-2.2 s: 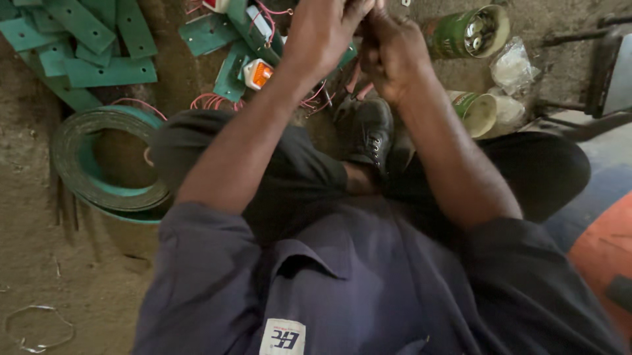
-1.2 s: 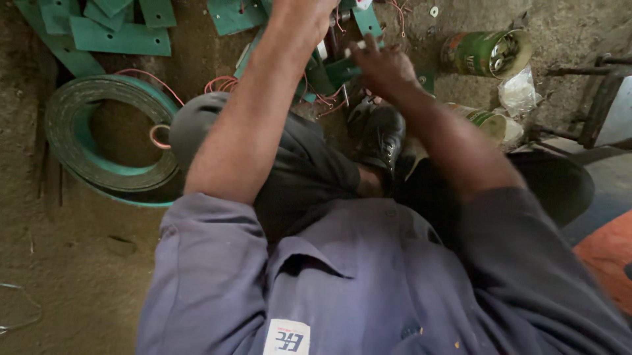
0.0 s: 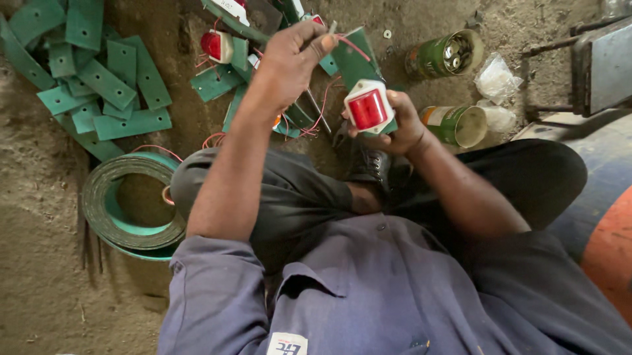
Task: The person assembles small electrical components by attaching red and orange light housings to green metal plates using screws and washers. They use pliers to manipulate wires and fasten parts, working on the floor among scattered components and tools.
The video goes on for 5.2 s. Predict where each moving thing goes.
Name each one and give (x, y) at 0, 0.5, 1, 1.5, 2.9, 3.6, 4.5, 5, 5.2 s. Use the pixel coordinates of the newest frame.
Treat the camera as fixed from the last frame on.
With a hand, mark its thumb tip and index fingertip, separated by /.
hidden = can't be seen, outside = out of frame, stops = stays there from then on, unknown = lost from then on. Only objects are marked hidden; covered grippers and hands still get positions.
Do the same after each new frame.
red light on green plate: (363, 89) (347, 98) (349, 95) (347, 91) (348, 96) (351, 92) (341, 83) (358, 63) (355, 59)
small steel bolt: (333, 29) (322, 19) hidden hidden (362, 76) (368, 72) hidden hidden hidden
left hand: (336, 36)/(337, 44) (320, 27)/(315, 36) (337, 55)/(320, 63) (341, 54)/(339, 36) (353, 97)/(354, 73) (361, 95)/(368, 63) (346, 70)/(337, 52) (375, 79)/(369, 66) (368, 61)/(360, 46)
right hand: (394, 90)/(348, 114) (374, 96)/(336, 116) (377, 98)/(338, 112) (375, 102)/(337, 103) (371, 86)/(366, 68) (383, 81)/(381, 61) (379, 68)/(373, 61) (345, 88)/(326, 88) (340, 105)/(328, 102)

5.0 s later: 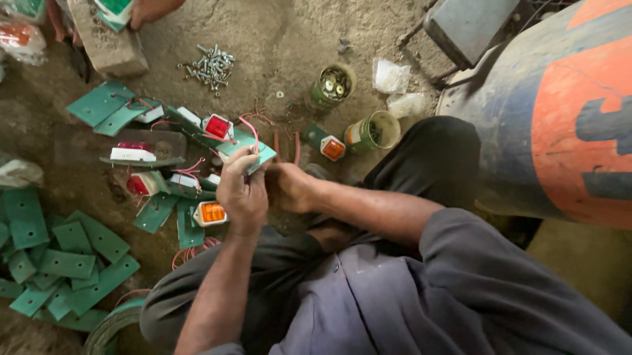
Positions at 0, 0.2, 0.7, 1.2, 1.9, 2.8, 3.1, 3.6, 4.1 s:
red light on green plate: (247, 156) (243, 154) (271, 161) (259, 167) (262, 174) (260, 172) (256, 174) (248, 179) (263, 185)
left hand: (267, 161)/(253, 157) (252, 152)/(237, 147) (266, 155)/(254, 148) (261, 152)/(249, 142) (270, 158)/(260, 147) (265, 156)/(254, 138) (258, 158)/(249, 145) (245, 161)/(235, 144) (263, 165)/(253, 151)
right hand: (261, 169)/(246, 177) (265, 183)/(255, 185) (261, 135)/(255, 129) (261, 143)/(257, 141) (263, 140)/(256, 141) (266, 142)/(256, 139) (287, 132)/(276, 129) (278, 121)/(271, 120) (268, 152)/(261, 147)

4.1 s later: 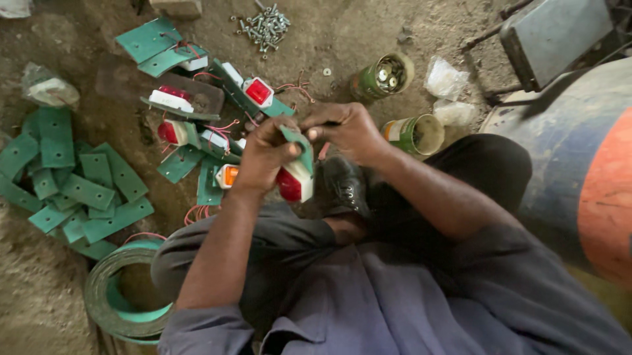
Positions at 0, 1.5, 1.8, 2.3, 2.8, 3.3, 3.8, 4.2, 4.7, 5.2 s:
red light on green plate: (295, 168) (300, 157) (294, 166) (306, 160) (386, 108) (438, 74) (447, 91) (435, 84) stops
orange light on green plate: (366, 132) (366, 132) (366, 132) (366, 132) (366, 132) (362, 137) (442, 67) (471, 57) (453, 74) (453, 74)
orange light on green plate: (240, 146) (240, 146) (240, 146) (240, 146) (240, 146) (240, 146) (240, 146) (240, 146) (240, 146) (258, 135)
left hand: (300, 148)/(294, 132) (306, 146)/(304, 113) (302, 151)/(301, 122) (326, 143)/(314, 100) (329, 128)/(325, 115) (354, 125)/(352, 122) (424, 92)/(418, 82) (351, 105)/(348, 98) (238, 121)/(228, 122) (275, 141)/(278, 138)
right hand: (309, 136)/(303, 129) (314, 127)/(329, 155) (312, 135)/(307, 135) (313, 135)/(318, 118) unknown

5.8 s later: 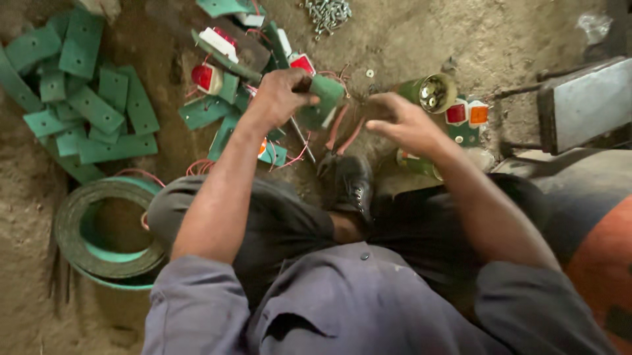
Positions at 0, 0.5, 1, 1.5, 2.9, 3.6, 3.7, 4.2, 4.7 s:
orange light on green plate: (321, 101) (336, 108) (301, 136) stops
small metal washer: hidden hidden hidden hidden (453, 72) hidden hidden hidden (331, 61)
left hand: (316, 103)/(315, 86) (318, 84)/(325, 93) (303, 117)/(295, 106) (313, 93)/(302, 72) (285, 94)/(270, 65) (286, 86)/(269, 63) (288, 86)/(272, 65) (291, 94)/(278, 73) (295, 88)/(281, 74)
right hand: (370, 126)/(371, 99) (329, 129)/(344, 113) (413, 89)/(414, 86) (429, 94)/(432, 90) (463, 64)/(465, 47) (326, 28)/(335, 21) (325, 29)/(336, 23) (322, 35)/(327, 35) (326, 35)/(317, 44)

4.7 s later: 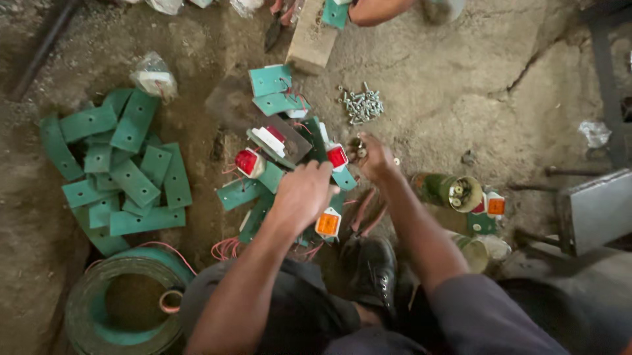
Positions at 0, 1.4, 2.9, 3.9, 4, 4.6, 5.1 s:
orange light on green plate: (329, 219) (329, 219) (329, 219) (323, 222) (322, 221) (304, 207) (316, 231)
left hand: (336, 192)/(324, 177) (368, 232)/(364, 225) (339, 191)/(336, 188) (337, 211)/(336, 198) (339, 206)/(331, 184) (301, 179)/(310, 162) (317, 216)/(332, 192)
right hand: (359, 130)/(350, 136) (403, 211)/(383, 208) (334, 208)/(335, 213) (332, 219)/(334, 221) (333, 218)/(335, 220) (345, 219)/(342, 221) (353, 192)/(343, 190)

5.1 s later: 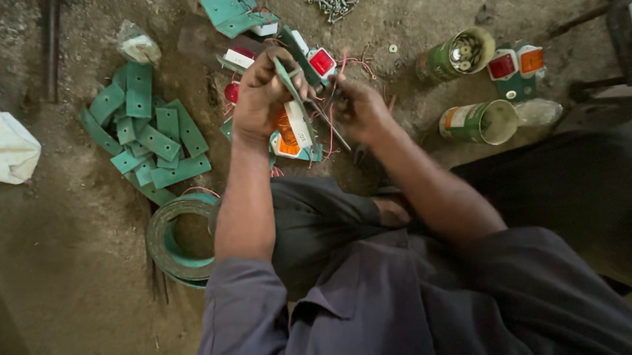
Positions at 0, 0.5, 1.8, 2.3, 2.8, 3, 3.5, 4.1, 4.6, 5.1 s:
orange light on green plate: (293, 108) (291, 109) (311, 115) (326, 117) (335, 113) (348, 100) (339, 105) (330, 118) (344, 126) (347, 127)
left hand: (277, 82)/(289, 60) (294, 83)/(295, 63) (327, 100)/(328, 86) (345, 111)/(346, 98) (347, 109)/(353, 86) (345, 105)/(359, 81) (342, 88)/(344, 76) (344, 89)/(347, 79) (340, 101)/(346, 87) (344, 99)/(348, 89)
right hand: (339, 77)/(330, 78) (333, 96)/(331, 87) (354, 95)/(345, 75) (357, 99)/(336, 64) (364, 102)/(348, 58) (367, 99)/(357, 45) (366, 96)/(363, 84) (363, 72)/(364, 63) (357, 97)/(352, 88) (359, 88)/(358, 77)

